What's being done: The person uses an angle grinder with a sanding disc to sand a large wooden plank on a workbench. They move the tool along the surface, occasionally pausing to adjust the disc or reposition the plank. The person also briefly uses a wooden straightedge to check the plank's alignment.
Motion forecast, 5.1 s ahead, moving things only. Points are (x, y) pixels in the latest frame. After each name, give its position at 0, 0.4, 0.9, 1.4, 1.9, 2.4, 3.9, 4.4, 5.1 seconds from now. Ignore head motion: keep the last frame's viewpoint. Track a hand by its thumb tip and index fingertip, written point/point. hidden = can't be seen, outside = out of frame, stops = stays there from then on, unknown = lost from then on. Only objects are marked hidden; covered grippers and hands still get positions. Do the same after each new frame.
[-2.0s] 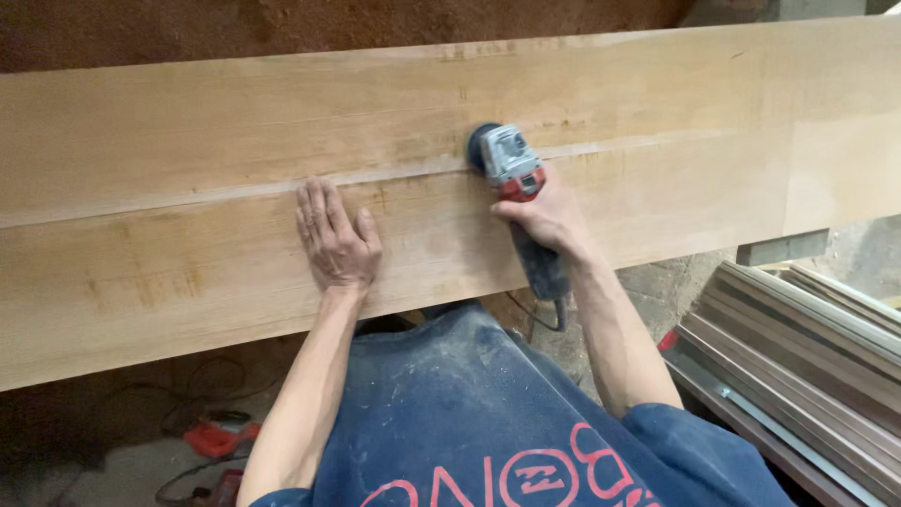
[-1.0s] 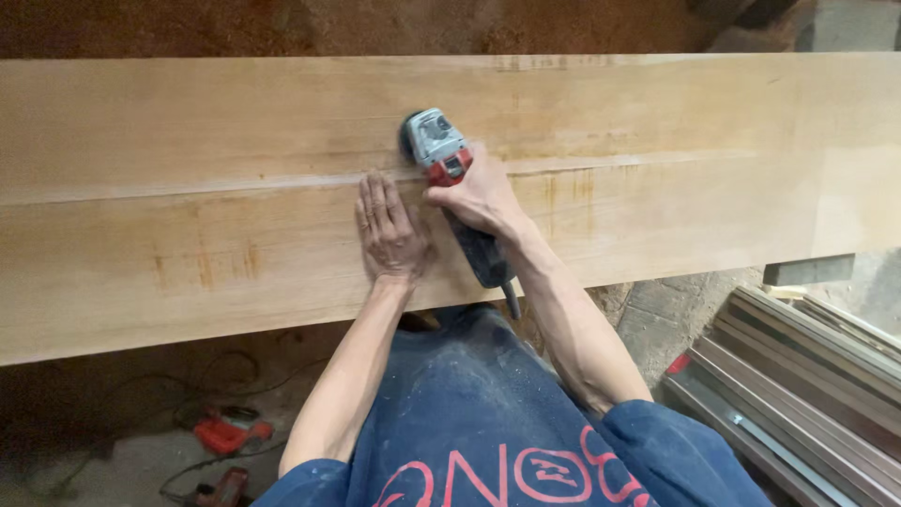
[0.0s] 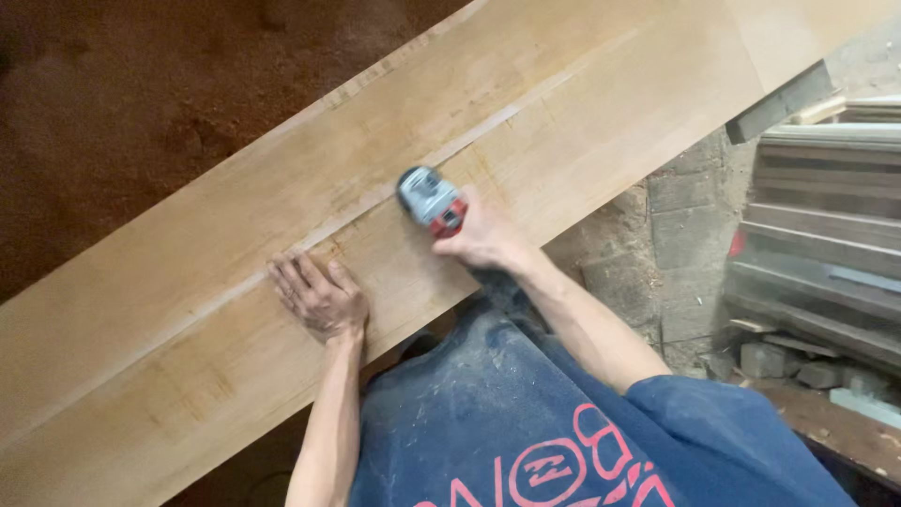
red and grey angle grinder: (453, 228) (533, 236) (486, 289) (532, 253) (294, 254) (448, 134) (464, 30) (345, 127) (309, 148)
left hand: (334, 266)/(293, 251) (330, 263)/(287, 249) (354, 258)/(311, 233) (336, 263)/(292, 241) (299, 273)/(248, 264) (307, 267)/(258, 256) (304, 262)/(263, 249) (296, 261)/(256, 248) (290, 259)/(249, 244)
right hand: (442, 249)/(462, 208) (515, 257)/(535, 215) (481, 315)/(496, 263) (503, 256)/(518, 238) (274, 273)/(286, 230) (420, 146)/(425, 121) (440, 42)/(445, 20) (316, 139)/(322, 106) (282, 168)/(294, 129)

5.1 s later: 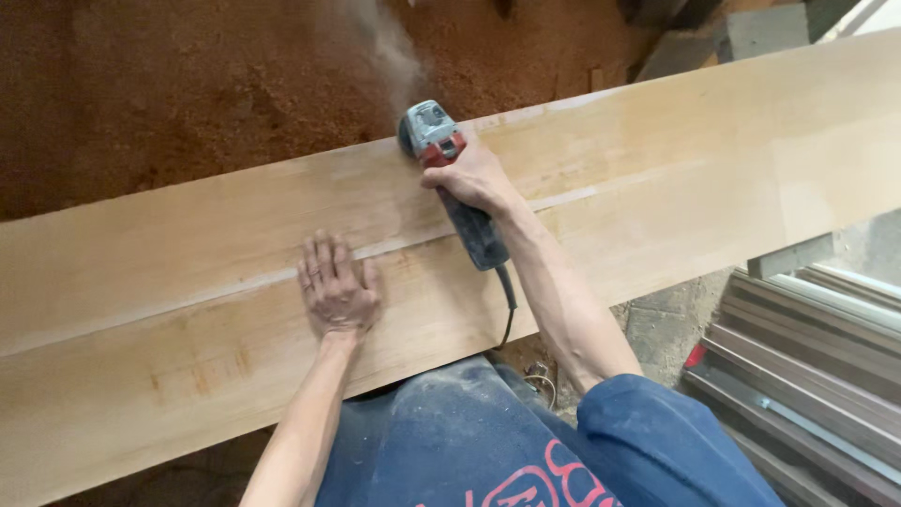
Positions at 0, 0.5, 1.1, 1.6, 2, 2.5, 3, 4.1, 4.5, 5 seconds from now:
red and grey angle grinder: (450, 172) (656, 145) (564, 229) (694, 209) (558, 250) (490, 306) (568, 283) (579, 281) (517, 323) (579, 315)
left hand: (368, 263)/(335, 237) (378, 268)/(347, 240) (462, 263)/(434, 225) (456, 267)/(432, 224) (444, 269)/(415, 233) (371, 290)/(339, 259) (384, 282)/(349, 247) (381, 300)/(343, 266) (396, 288)/(362, 255) (399, 284)/(359, 250)
right hand: (425, 180)/(439, 151) (629, 141)/(632, 128) (549, 241)/(566, 209) (675, 203)/(679, 195) (537, 258)/(551, 225) (472, 325)/(491, 272) (547, 288)/(559, 267) (558, 285)/(568, 260) (508, 340)/(511, 294) (562, 326)/(568, 299)

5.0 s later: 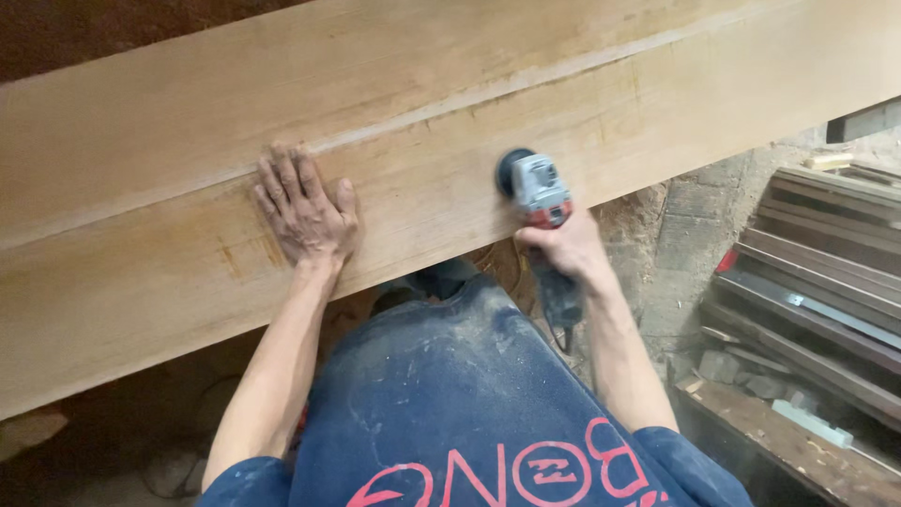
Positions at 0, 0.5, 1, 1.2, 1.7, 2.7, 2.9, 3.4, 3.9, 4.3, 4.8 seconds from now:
red and grey angle grinder: (546, 225) (556, 258) (447, 302) (427, 302) (546, 269) (420, 271) (503, 269) (443, 281) (372, 238) (474, 209) (392, 196)
left hand: (347, 186)/(295, 147) (334, 182)/(283, 143) (333, 187)/(298, 145) (338, 199)/(315, 156) (340, 220)/(303, 175) (293, 211)/(258, 173) (295, 207)/(256, 170) (294, 204)/(265, 165) (277, 204)/(237, 170) (282, 198)/(234, 165) (287, 200)/(243, 166)
right hand: (522, 237)/(539, 207) (529, 267)/(558, 227) (425, 318)/(456, 264) (411, 326)/(438, 266) (521, 277)/(554, 243) (396, 288)/(434, 237) (468, 266)/(506, 236) (415, 297)/(456, 245) (351, 254)/(376, 203) (445, 217)/(470, 180) (366, 212)/(398, 164)

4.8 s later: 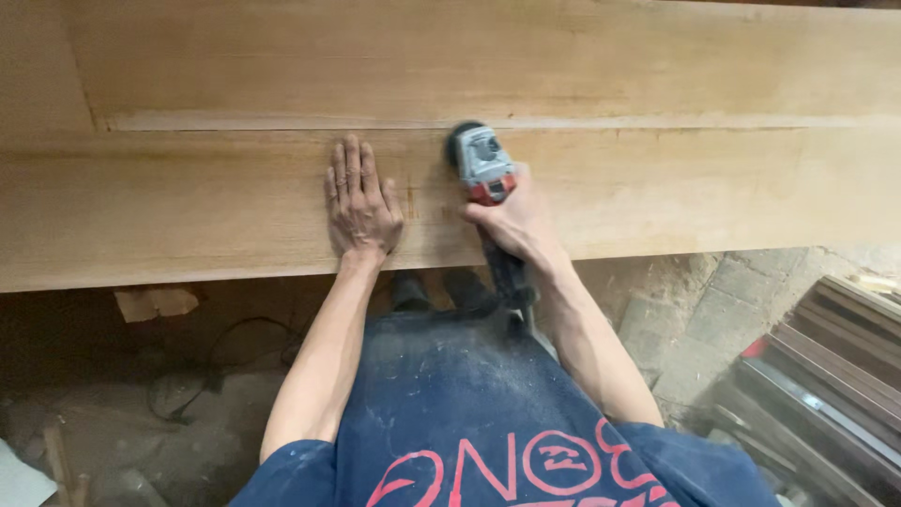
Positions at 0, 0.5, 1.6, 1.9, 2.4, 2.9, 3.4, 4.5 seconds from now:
red and grey angle grinder: (493, 204) (620, 182) (615, 164) (490, 188) (436, 231) (284, 313) (75, 356) (14, 295)
left hand: (390, 185)/(362, 145) (388, 185)/(357, 147) (379, 192)/(337, 158) (376, 192)/(336, 159) (372, 190)/(337, 166) (440, 304)/(404, 261) (320, 321)/(326, 321) (196, 293)/(205, 292)
right hand: (468, 213)/(504, 177) (585, 182)/(603, 161) (600, 156)/(616, 133) (484, 183)/(510, 154) (554, 132)/(494, 137) (424, 199)/(408, 195) (263, 278)/(286, 239) (280, 236)/(298, 217)

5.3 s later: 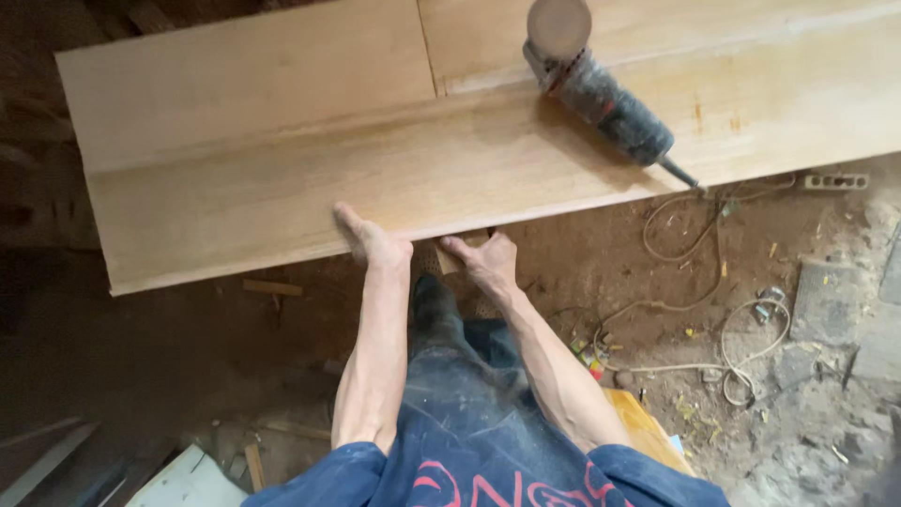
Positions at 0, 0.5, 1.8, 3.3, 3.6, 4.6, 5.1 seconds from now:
large pale wooden plank: (479, 113) (492, 113) (515, 81) (535, 92) (533, 104) (545, 97) (569, 92)
short brown wooden board: (459, 251) (485, 277) (527, 263) (355, 76) stops
left hand: (342, 206)/(341, 201) (350, 191)/(348, 192) (353, 181)/(358, 176) (355, 165)/(360, 170) (349, 180)/(355, 186) (358, 177)/(358, 216) outside
right hand: (446, 240)/(481, 228) (480, 305)/(502, 289) (544, 332)/(560, 322) outside outside (472, 89)/(479, 55) (486, 103)/(493, 73)

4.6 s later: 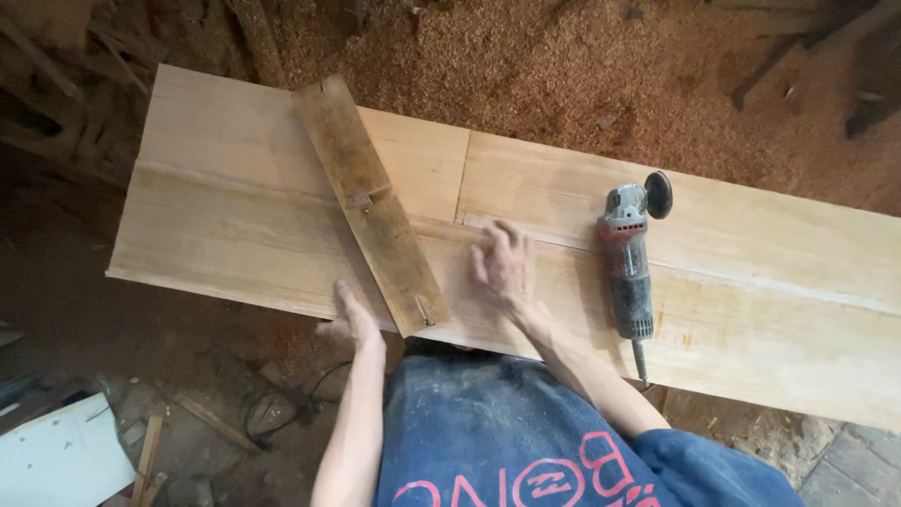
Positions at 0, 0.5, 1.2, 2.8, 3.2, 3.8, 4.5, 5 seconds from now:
red and grey angle grinder: (628, 256) (628, 256) (628, 256) (628, 256) (628, 256) (685, 273) (694, 319) (563, 319)
large pale wooden plank: (514, 246) (531, 248) (528, 254) (631, 264) stops
short brown wooden board: (370, 207) (370, 207) (449, 234) (325, 381) (314, 304) hidden hidden hidden
left hand: (346, 285)/(329, 318) (480, 157)/(473, 147) (535, 147)/(515, 156) (348, 463)/(349, 459) (347, 477)/(345, 474) unknown
right hand: (477, 248)/(490, 225) (487, 263)/(499, 243) (472, 299)/(499, 246) (336, 410)/(351, 377) (314, 355)/(335, 348) (656, 310)/(701, 298) (700, 355)/(695, 312) (590, 329)/(560, 311)

